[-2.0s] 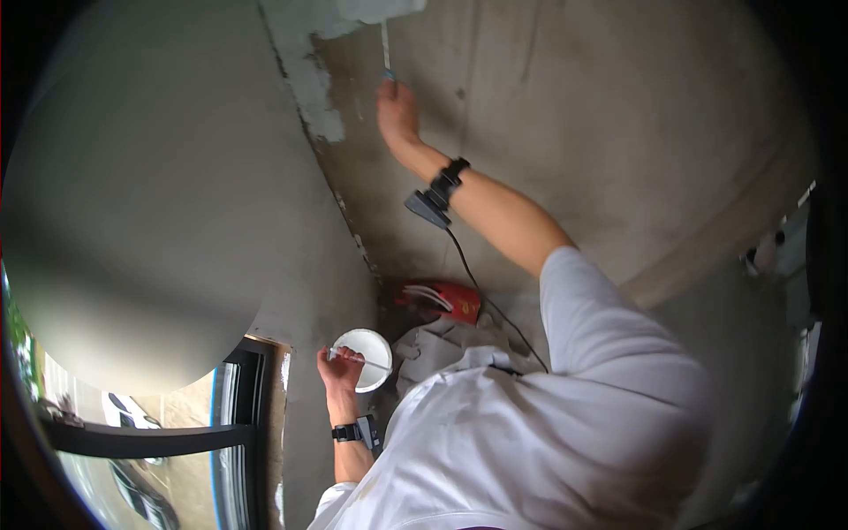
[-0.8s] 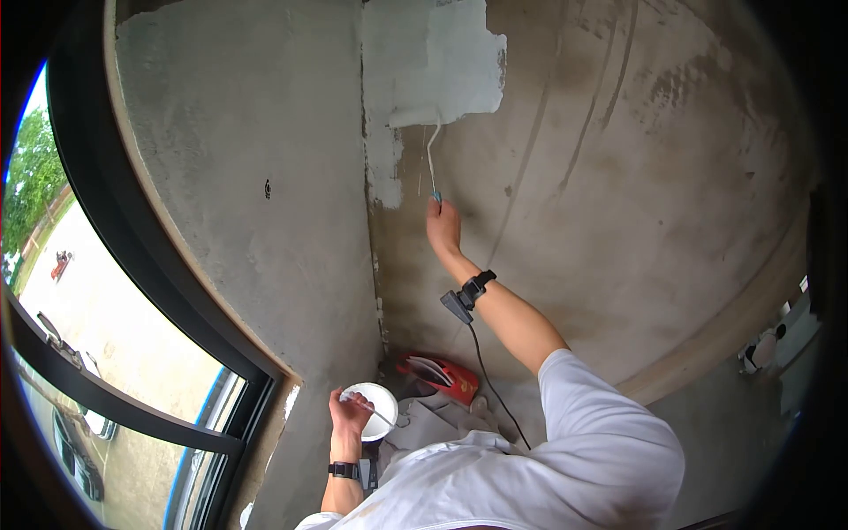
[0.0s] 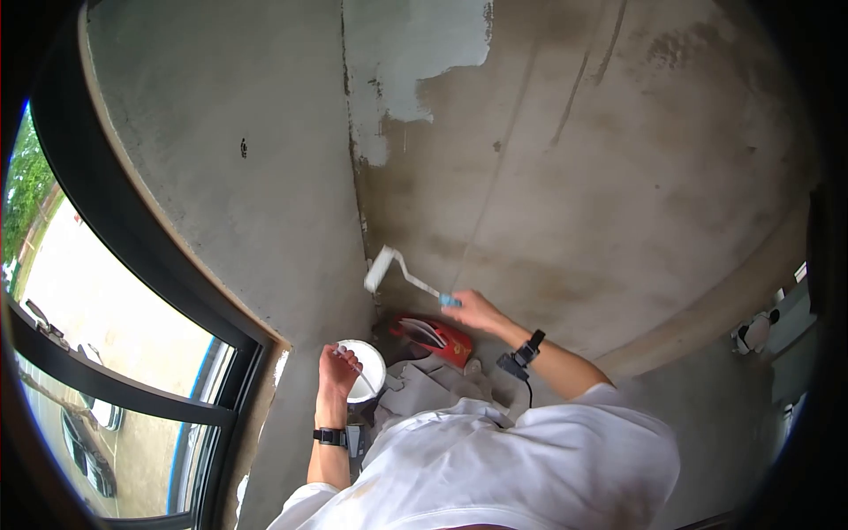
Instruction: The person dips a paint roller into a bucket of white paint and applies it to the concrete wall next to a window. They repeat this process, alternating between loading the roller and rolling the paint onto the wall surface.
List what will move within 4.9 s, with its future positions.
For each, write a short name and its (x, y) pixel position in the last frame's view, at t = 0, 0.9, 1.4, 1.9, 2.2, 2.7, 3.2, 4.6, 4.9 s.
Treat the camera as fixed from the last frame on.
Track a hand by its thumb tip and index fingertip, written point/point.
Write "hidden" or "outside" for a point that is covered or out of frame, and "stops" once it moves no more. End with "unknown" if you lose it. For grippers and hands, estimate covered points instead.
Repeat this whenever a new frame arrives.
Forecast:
small paint roller with blue handle: (409, 277) (415, 350) (404, 343) (400, 345) (404, 335) (413, 331) (462, 171) (500, 41) (500, 68)
white paint bucket: (356, 371) (400, 351) (383, 347) (372, 351) (366, 354) (351, 362) (351, 365) (345, 376) (345, 375)
left hand: (336, 344)/(339, 353) (381, 331)/(388, 336) (355, 332)/(363, 339) unknown
right hand: (443, 308)/(451, 311) (442, 360)/(444, 359) (446, 355)/(443, 346) (449, 365)/(450, 354) (454, 358)/(458, 351) (459, 355)/(462, 345) (493, 230)/(495, 241) (499, 98)/(499, 109) (494, 128)/(493, 139)

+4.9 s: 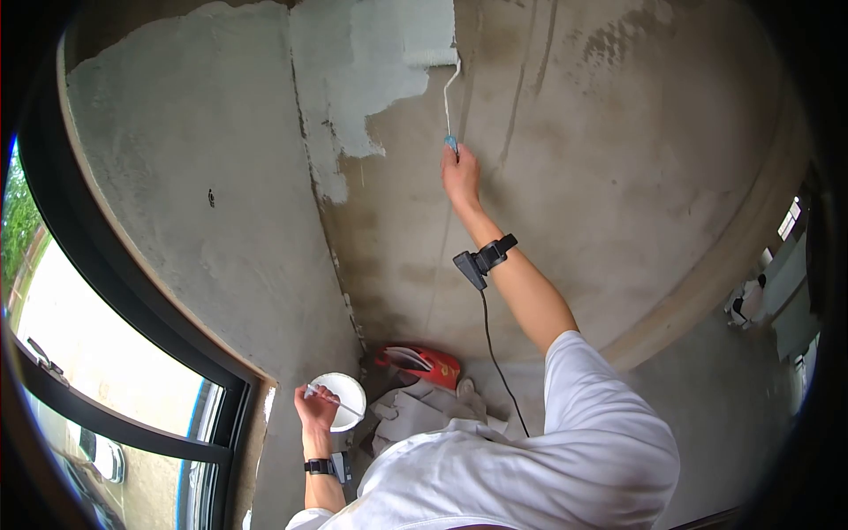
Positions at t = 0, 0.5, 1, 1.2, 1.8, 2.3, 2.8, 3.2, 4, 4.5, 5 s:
small paint roller with blue handle: (447, 91) (446, 147) (450, 184) (448, 184) (443, 184) (439, 183) (439, 185) (442, 185) (447, 185) stops
right hand: (446, 148)/(447, 159) (444, 173)/(441, 185) (442, 180)/(439, 192) (444, 180)/(437, 193) (440, 162)/(435, 172) (439, 146)/(431, 151) (438, 148)/(431, 155) (439, 152)/(434, 158) (444, 152)/(439, 157) stops

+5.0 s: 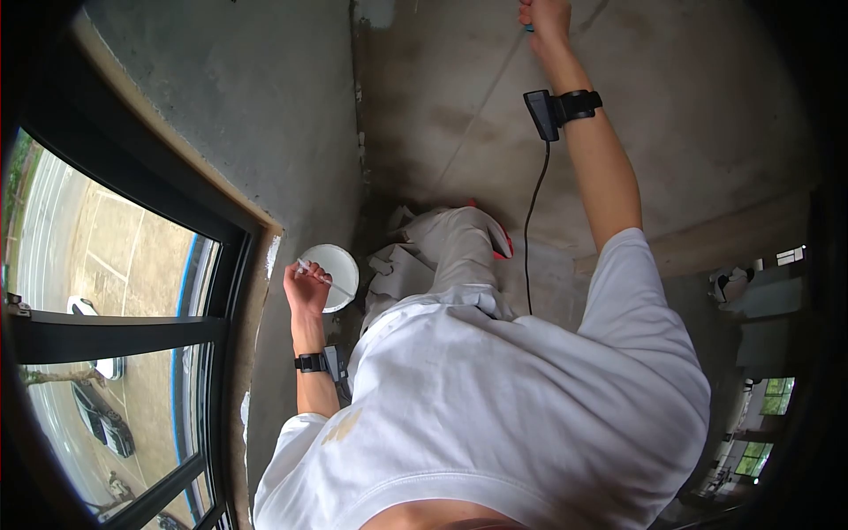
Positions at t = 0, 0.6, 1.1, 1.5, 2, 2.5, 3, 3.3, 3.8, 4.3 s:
small paint roller with blue handle: (527, 26) (535, 30) outside outside (498, 10) outside outside outside (511, 2) (492, 25)
white paint bucket: (326, 278) (329, 268) (336, 265) (332, 267) (335, 269) (331, 274) (340, 268) stops
left hand: (297, 262)/(304, 268) (304, 250)/(311, 257) (309, 249)/(316, 255) (309, 250)/(314, 257) (306, 253)/(313, 259) (302, 256)/(311, 262) (307, 252)/(315, 258) (309, 248)/(318, 253) (306, 250)/(314, 255) (301, 254)/(311, 260)
right hand: outside outside outside outside/(501, 4) (486, 58)/(478, 70) outside outside outside (498, 48)/(489, 64) (480, 71)/(471, 88)

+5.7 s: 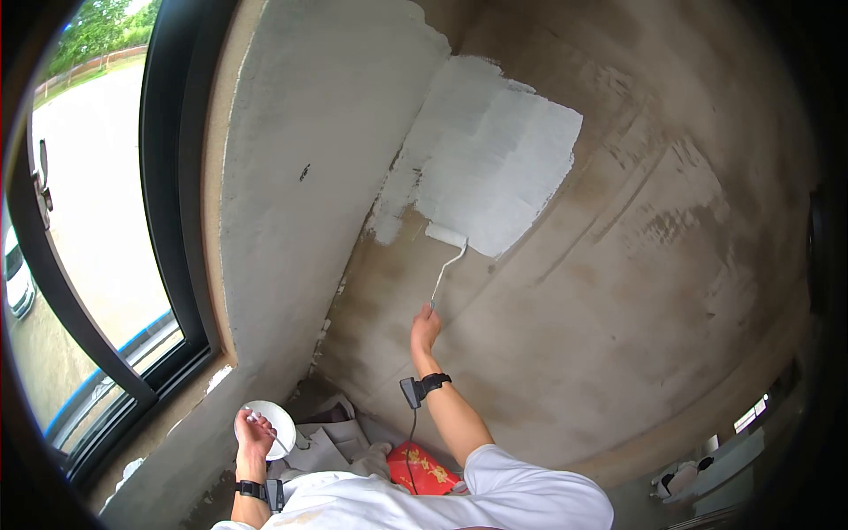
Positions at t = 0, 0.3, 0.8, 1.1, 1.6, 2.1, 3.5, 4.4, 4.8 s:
small paint roller with blue handle: (444, 265) (443, 269) (509, 180) (538, 151) (479, 265) (424, 334) (351, 417) (394, 362) (431, 249)
white paint bucket: (266, 431) (263, 439) (267, 441) (269, 437) (273, 437) (289, 425) (316, 414) (300, 410) (278, 421)
left hand: (248, 409)/(255, 416) (242, 413)/(249, 422) (243, 415)/(250, 425) (244, 413)/(251, 424) (250, 409)/(256, 419) (270, 398)/(279, 404) (296, 387)/(308, 394) (277, 384)/(285, 391) (260, 389)/(269, 397)
right hand: (428, 305)/(419, 316) (426, 307)/(414, 316) (487, 226)/(475, 230) (516, 199)/(501, 204) (458, 306)/(447, 311) (415, 372)/(413, 381) (380, 439)/(382, 434) (434, 394)/(436, 389) (462, 285)/(465, 286)

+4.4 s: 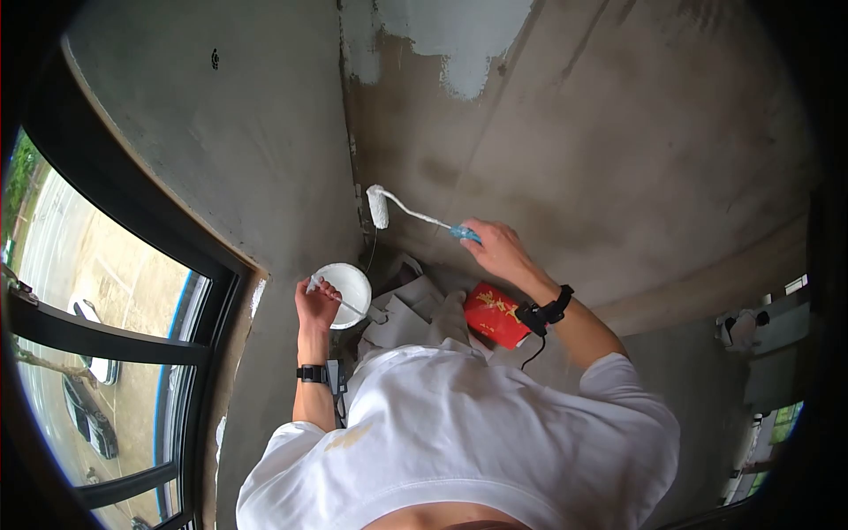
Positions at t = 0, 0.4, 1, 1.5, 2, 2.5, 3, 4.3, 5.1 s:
small paint roller with blue handle: (409, 212) (405, 67) (418, 51) (517, 77) (528, 85) (404, 47) (427, 57) (387, 76) (488, 107)
white paint bucket: (339, 295) (321, 316) (331, 306) (334, 300) (333, 305) (321, 315) (323, 318) (322, 330) (326, 316)
left hand: (308, 279)/(318, 282) (295, 291)/(304, 296) (301, 287)/(311, 292) (304, 282)/(314, 286) (303, 286)/(312, 290) (290, 301)/(301, 304) (292, 299)/(303, 302) (291, 320)/(301, 322) (297, 302)/(306, 305)
right hand: (467, 239)/(468, 232) (460, 96)/(467, 96) (468, 75)/(473, 76) (561, 117)/(566, 120) (569, 129)/(576, 131) (448, 72)/(459, 73) (478, 91)/(486, 90) (428, 97)/(438, 93) (529, 147)/(535, 143)

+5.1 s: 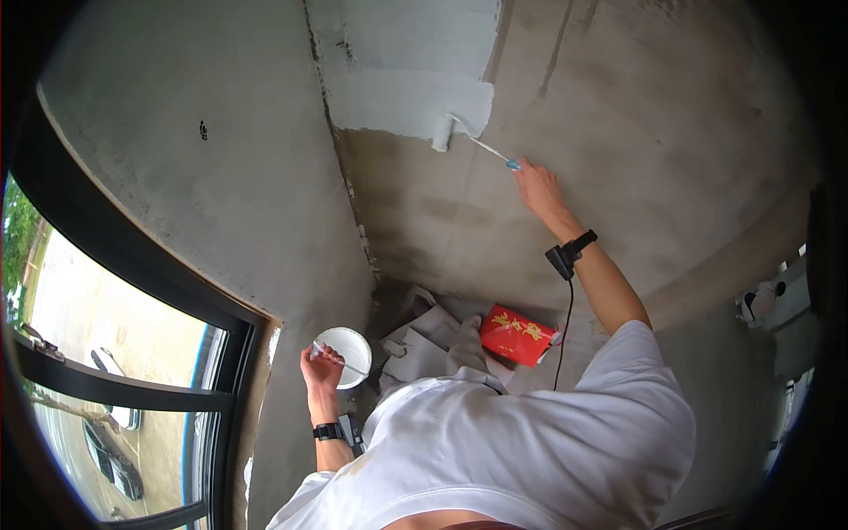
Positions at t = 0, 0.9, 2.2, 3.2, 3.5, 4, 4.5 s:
small paint roller with blue handle: (472, 138) (380, 139) (499, 169) (363, 154) (380, 155) (481, 176) (468, 178)
white paint bucket: (341, 358) (338, 362) (344, 353) (335, 375) (336, 367) (349, 341) (350, 338)
left hand: (312, 346)/(321, 349) (308, 351)/(318, 352) (311, 339)/(322, 342) (300, 367)/(312, 367) (303, 358)/(314, 360) (317, 329)/(328, 330) (317, 326)/(328, 328)
right hand: (517, 172)/(522, 167) (423, 154)/(431, 148) (536, 203)/(543, 200) (398, 164)/(407, 166) (416, 168)/(426, 170) (518, 202)/(527, 203) (503, 204)/(514, 205)

